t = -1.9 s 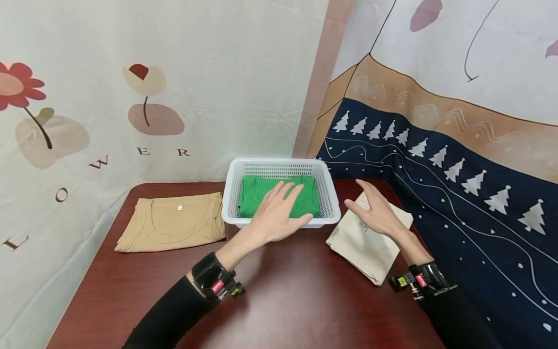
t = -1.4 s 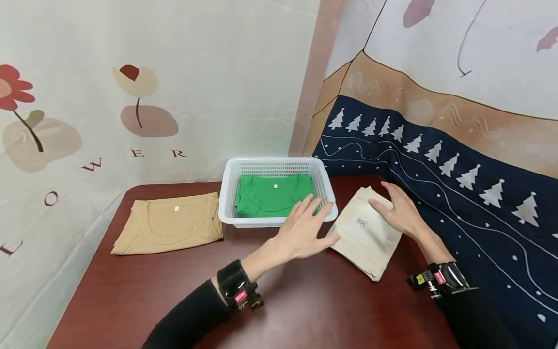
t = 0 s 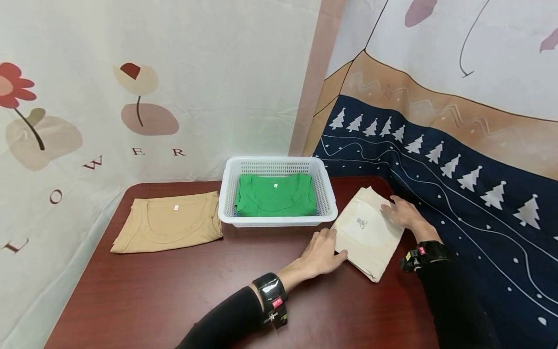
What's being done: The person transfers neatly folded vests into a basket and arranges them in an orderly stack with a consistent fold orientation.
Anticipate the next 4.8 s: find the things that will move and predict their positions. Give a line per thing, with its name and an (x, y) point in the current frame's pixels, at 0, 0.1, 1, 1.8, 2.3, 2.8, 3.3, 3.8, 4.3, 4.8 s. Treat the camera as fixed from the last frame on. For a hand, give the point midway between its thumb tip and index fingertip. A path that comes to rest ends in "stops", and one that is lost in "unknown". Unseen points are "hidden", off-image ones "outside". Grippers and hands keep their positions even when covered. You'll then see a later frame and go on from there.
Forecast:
folded cream vest: (368, 234) (368, 234) (368, 239) (367, 251) (360, 258) (348, 261) (338, 265) (334, 267) (328, 269) (325, 271)
left hand: (342, 241) (340, 240) (334, 250) (331, 249) (322, 246) (309, 244) (297, 244) (291, 244) (281, 243) (275, 244)
right hand: (393, 201) (394, 202) (395, 207) (392, 229) (391, 242) (379, 249) (369, 253) (367, 255) (364, 257) (362, 256)

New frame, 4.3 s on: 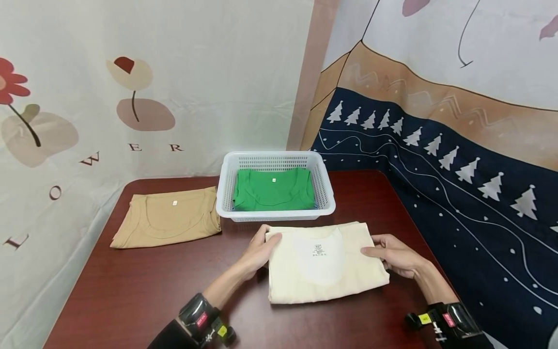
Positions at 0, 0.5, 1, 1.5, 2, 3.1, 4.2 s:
folded cream vest: (325, 263) (322, 264) (311, 256) (293, 236) (281, 216) (272, 182) (271, 178)
left hand: (279, 237) (273, 239) (261, 231) (243, 210) (234, 190) (230, 156) (240, 159)
right hand: (362, 250) (360, 250) (353, 241) (336, 222) (325, 201) (312, 171) (305, 167)

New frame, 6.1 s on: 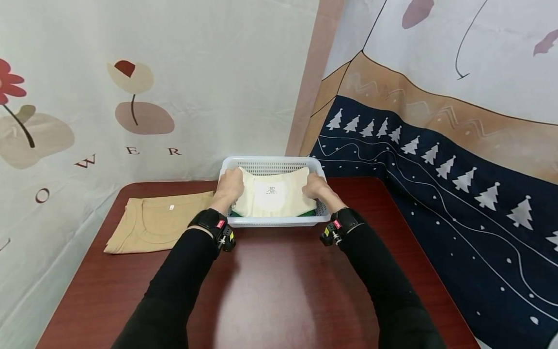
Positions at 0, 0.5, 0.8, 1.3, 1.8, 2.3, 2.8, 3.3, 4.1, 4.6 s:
left hand: (240, 180) (247, 182) (246, 181) (243, 171) (245, 167) (245, 170) (232, 175) (205, 185) (150, 194) (134, 200)
right hand: (310, 188) (306, 187) (306, 185) (306, 177) (307, 169) (309, 169) (303, 172) (281, 182) (229, 198) (186, 219)

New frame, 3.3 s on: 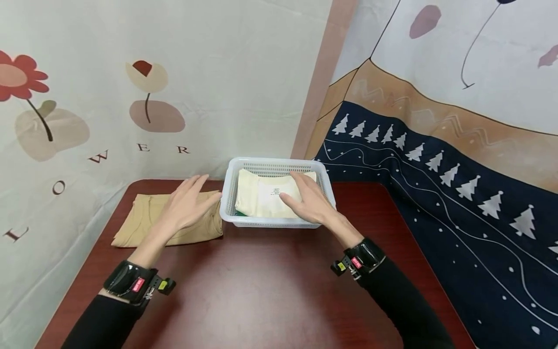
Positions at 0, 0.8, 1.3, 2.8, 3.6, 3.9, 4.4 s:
left hand: (213, 184) (159, 190) (144, 196) (131, 218) stops
right hand: (287, 183) (236, 197) (194, 215) (203, 228) (207, 228) (203, 228) (198, 229)

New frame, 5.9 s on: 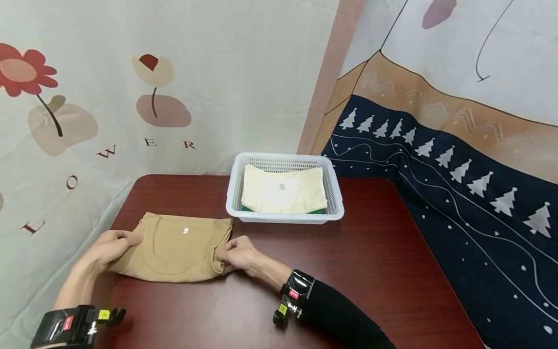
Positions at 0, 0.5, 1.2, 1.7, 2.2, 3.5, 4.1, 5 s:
folded tan vest: (176, 249) (188, 262) (221, 267) (251, 268) (262, 267) (278, 223) (282, 193) (283, 181)
left hand: (137, 239) (147, 254) (180, 264) (209, 264) (219, 261) (229, 213) (239, 181) (247, 167)
right hand: (220, 260) (235, 273) (271, 279) (300, 280) (314, 279) (335, 235) (337, 202) (328, 181)

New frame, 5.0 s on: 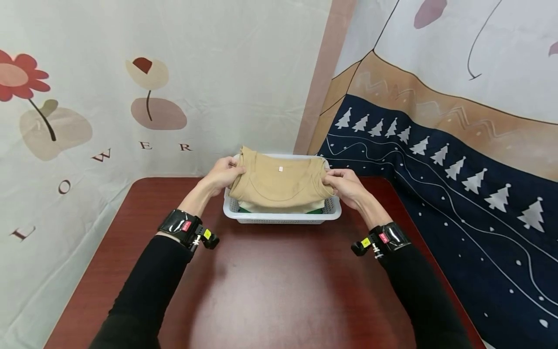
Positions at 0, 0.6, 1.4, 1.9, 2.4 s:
left hand: (244, 168) (247, 177) (242, 180) (245, 185) (255, 179)

